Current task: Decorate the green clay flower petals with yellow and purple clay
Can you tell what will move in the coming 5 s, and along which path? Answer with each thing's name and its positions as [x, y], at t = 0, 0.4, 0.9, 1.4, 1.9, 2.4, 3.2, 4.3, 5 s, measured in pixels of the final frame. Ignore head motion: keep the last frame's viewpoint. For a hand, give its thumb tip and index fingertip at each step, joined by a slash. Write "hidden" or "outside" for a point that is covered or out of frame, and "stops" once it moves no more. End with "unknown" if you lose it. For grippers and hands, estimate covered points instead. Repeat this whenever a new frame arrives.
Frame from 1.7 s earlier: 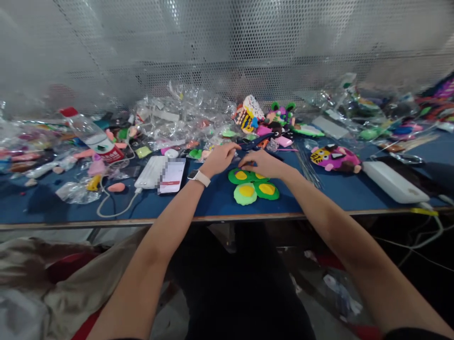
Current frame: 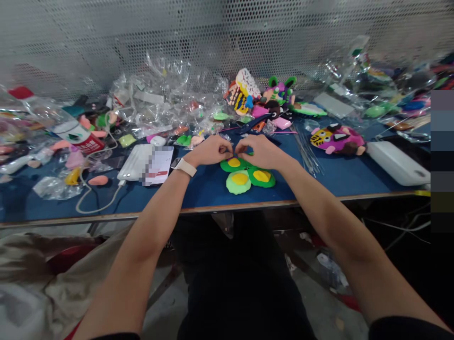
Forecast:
thin purple clay strip: [233, 155] [234, 156] [231, 156] [230, 156] [231, 155] [233, 155] [237, 144] [242, 134] [239, 129]
left hand: [231, 156]/[230, 159] [228, 156]/[230, 159] [222, 156]/[228, 159] [221, 159]/[225, 162] [222, 157]/[225, 161] [228, 158]/[229, 159] [232, 143]/[236, 140] [247, 137]/[241, 139] [236, 129]/[238, 129]
right hand: [242, 155]/[236, 157] [244, 157]/[238, 159] [241, 156]/[233, 157] [239, 156]/[234, 158] [240, 156]/[236, 158] [239, 156]/[236, 157] [239, 148]/[236, 147] [240, 138]/[238, 136] [245, 132]/[238, 133]

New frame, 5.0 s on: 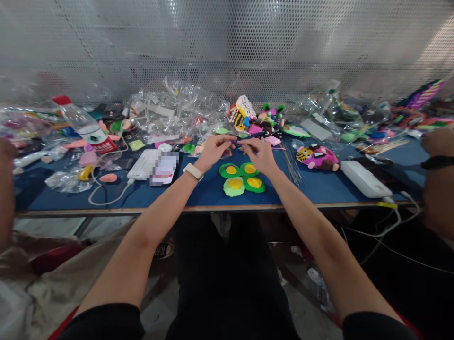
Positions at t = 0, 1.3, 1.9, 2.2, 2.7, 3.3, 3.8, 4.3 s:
left hand: [235, 141]/[236, 142] [234, 156]/[239, 155] [239, 149]/[241, 148] [239, 151]/[241, 147] [238, 148]/[240, 147] [238, 149]/[240, 148] [238, 147]/[240, 146] [239, 147]/[238, 145]

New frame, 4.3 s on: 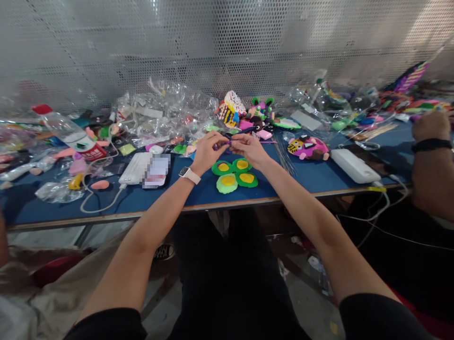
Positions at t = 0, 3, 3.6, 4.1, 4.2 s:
thin purple clay strip: [230, 142] [229, 151] [224, 147] [227, 149] [227, 151]
left hand: [229, 144]/[228, 142] [231, 151]/[229, 153] [230, 151]/[225, 150] [227, 150]/[226, 148] [226, 148]/[225, 146]
right hand: [231, 143]/[232, 139] [236, 243]/[230, 232] [222, 146]/[224, 145] [226, 156]/[226, 152] [226, 156]/[226, 154]

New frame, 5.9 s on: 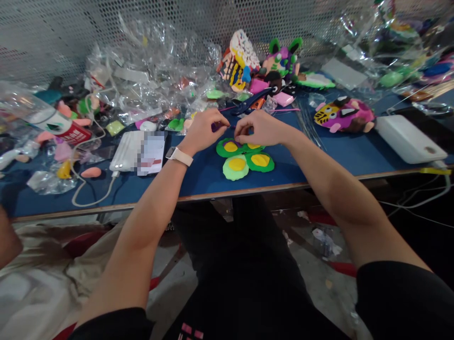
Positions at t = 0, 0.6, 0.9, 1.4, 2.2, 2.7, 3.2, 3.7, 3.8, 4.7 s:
left hand: [225, 128]/[228, 128] [231, 138]/[232, 139] [234, 142]/[234, 142] [228, 140]/[235, 143] [225, 138]/[234, 142] [221, 135]/[228, 142] [215, 123]/[219, 120] [233, 124]/[231, 117] [233, 121]/[231, 118] [241, 121]/[233, 121]
right hand: [235, 143]/[237, 142] [241, 147]/[239, 143] [238, 150]/[240, 147] [238, 149]/[239, 146] [241, 143]/[237, 147] [238, 141]/[234, 145] [233, 128]/[233, 128] [225, 123]/[236, 118] [225, 121]/[237, 118] [230, 120]/[238, 118]

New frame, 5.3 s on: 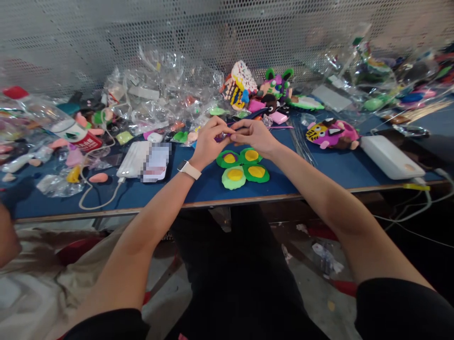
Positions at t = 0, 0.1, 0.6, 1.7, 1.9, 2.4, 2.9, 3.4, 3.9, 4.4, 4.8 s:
thin purple clay strip: [231, 132] [232, 132] [232, 131] [232, 131] [231, 131] [232, 133] [231, 141] [230, 157] [232, 161] stops
left hand: [236, 134]/[234, 134] [236, 135]/[235, 133] [235, 134]/[232, 132] [234, 134]/[232, 132] [233, 134]/[231, 132] [234, 136]/[231, 133] [233, 144]/[230, 142] [231, 162]/[230, 160] [232, 166]/[231, 164] stops
right hand: [227, 139]/[232, 130] [228, 138]/[233, 129] [228, 133]/[231, 127] [228, 132]/[233, 130] [228, 132]/[233, 130] [229, 134]/[233, 130] [227, 146]/[230, 139] [231, 164]/[229, 157] [236, 163]/[234, 160] [238, 161]/[235, 160] [239, 160]/[234, 161]

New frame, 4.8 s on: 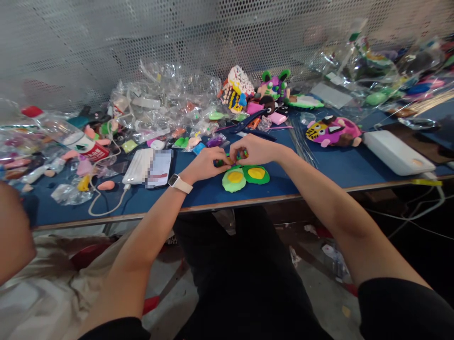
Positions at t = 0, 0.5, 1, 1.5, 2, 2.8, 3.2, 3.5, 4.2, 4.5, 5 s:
purple clay in clear plastic wrapper: [216, 141] [216, 141] [216, 141] [216, 141] [218, 140] [221, 140] [220, 141] [218, 143] [218, 145] [208, 137] [215, 144]
small pinch of purple clay: hidden hidden hidden hidden hidden hidden hidden hidden hidden [255, 113] [245, 123]
left hand: [231, 166]/[229, 168] [230, 165]/[229, 166] [235, 166]/[233, 165] [235, 162]/[233, 162] [217, 142]/[219, 134] [220, 138]/[223, 133] [215, 133]/[221, 136] [214, 132]/[224, 134] [224, 142]/[227, 140] [208, 128]/[211, 126] [217, 144]/[220, 140]
right hand: [239, 162]/[234, 163] [237, 163]/[235, 164] [237, 157]/[234, 159] [235, 148]/[232, 149] [233, 142]/[232, 139] [229, 141]/[232, 138] [230, 139]/[225, 139] [229, 144]/[222, 138] [228, 145]/[225, 144] [246, 116]/[241, 117] [235, 124]/[235, 123]

